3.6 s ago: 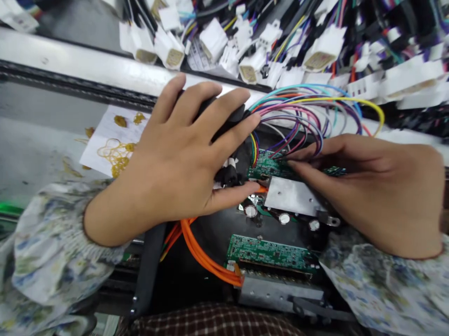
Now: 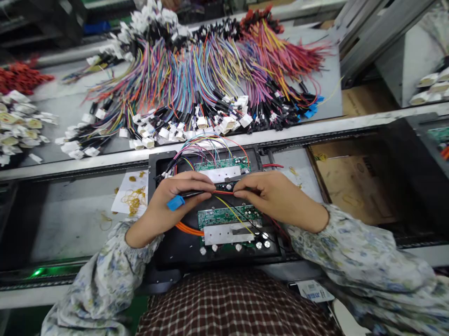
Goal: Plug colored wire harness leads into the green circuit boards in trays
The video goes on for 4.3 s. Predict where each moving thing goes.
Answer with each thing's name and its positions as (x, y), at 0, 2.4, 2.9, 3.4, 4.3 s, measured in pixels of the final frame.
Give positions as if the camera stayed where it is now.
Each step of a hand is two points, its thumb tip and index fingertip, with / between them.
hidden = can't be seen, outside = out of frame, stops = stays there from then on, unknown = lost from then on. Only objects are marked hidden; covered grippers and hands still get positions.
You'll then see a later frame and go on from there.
wire harness with blue connector: (200, 193) (151, 171) (149, 171) (145, 173) (161, 175)
right hand: (234, 192)/(229, 196) (248, 168)/(251, 167) (251, 169)/(252, 167) (257, 226)/(260, 232) (248, 158)/(246, 153)

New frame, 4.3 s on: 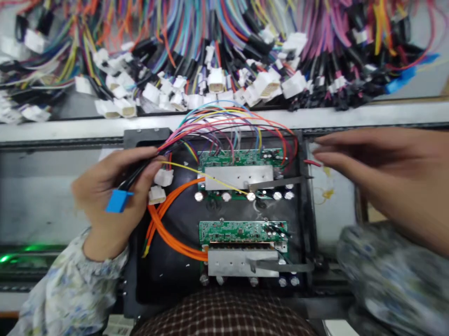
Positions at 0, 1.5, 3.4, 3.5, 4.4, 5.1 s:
wire harness with blue connector: (144, 166) (170, 158) (154, 163) stops
wire harness with large white six-pin connector: hidden hidden (63, 68) (36, 71) outside (129, 284)
left hand: (160, 164)/(156, 148) (182, 169)/(175, 142) (86, 73)/(88, 71) (63, 70)/(59, 66) unknown
right hand: (297, 159)/(293, 149) (207, 152)/(203, 155) (291, 166)/(281, 167) (291, 168)/(281, 170) outside (224, 235)/(227, 229)

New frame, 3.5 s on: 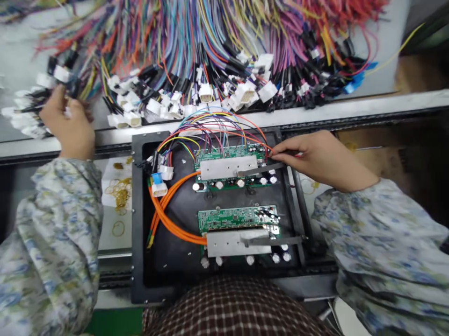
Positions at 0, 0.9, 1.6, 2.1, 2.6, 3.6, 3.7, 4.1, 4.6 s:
wire harness with large white six-pin connector: (67, 91) outside (138, 262) (151, 262) (129, 238) (145, 224) stops
left hand: (87, 90)/(83, 88) outside (152, 319)/(147, 322) (156, 244)/(165, 238) (156, 230)/(159, 225) (152, 224)/(159, 221) (153, 223)/(160, 221) stops
right hand: (273, 157)/(266, 160) (161, 332)/(165, 283) (219, 211)/(223, 208) (219, 219)/(225, 225) (222, 222)/(227, 224) (197, 230)/(202, 230) (198, 229)/(203, 229) (199, 228)/(204, 230) (197, 228)/(201, 230)

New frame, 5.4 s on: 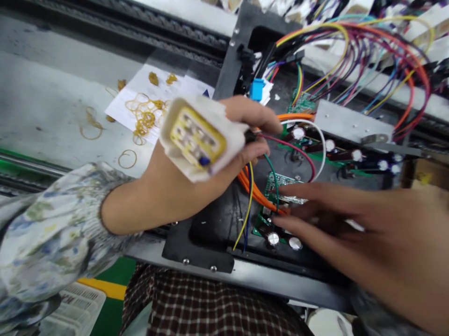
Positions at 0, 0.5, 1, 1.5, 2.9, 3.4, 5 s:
wire harness with large white six-pin connector: (207, 140) (225, 161) (216, 138) (223, 138) hidden (227, 153) (238, 187)
left hand: (260, 143)/(273, 127) (264, 151)/(271, 137) (268, 151)/(275, 139) (261, 151)/(273, 137) unknown
right hand: (288, 218)/(282, 216) (282, 185)/(281, 192) (279, 191)/(277, 196) unknown

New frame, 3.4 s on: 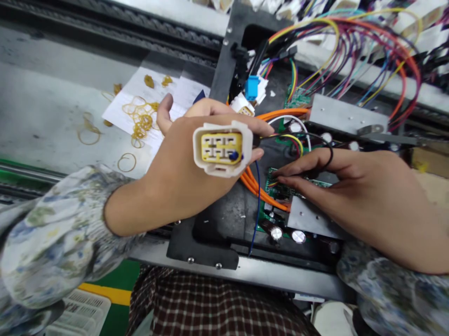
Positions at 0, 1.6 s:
wire harness with large white six-pin connector: (228, 148) (240, 183)

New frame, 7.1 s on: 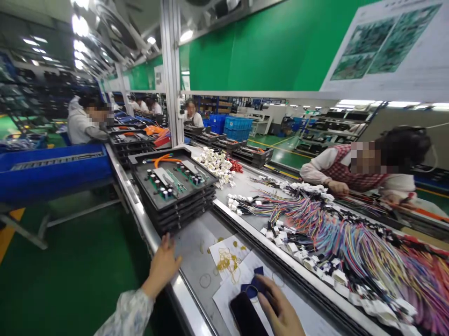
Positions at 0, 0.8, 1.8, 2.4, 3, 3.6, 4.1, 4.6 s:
black tray with two circuit boards: (170, 177) (192, 200) outside outside outside stops
stack of black circuit board trays: (177, 203) (197, 235) (207, 212) stops
left hand: (184, 254)/(181, 244) (172, 172)/(169, 168) (254, 294)/(240, 272) (239, 299)/(231, 284) (242, 303)/(232, 288) (220, 258)/(213, 255) (262, 243)/(259, 237) (307, 245)/(305, 239)

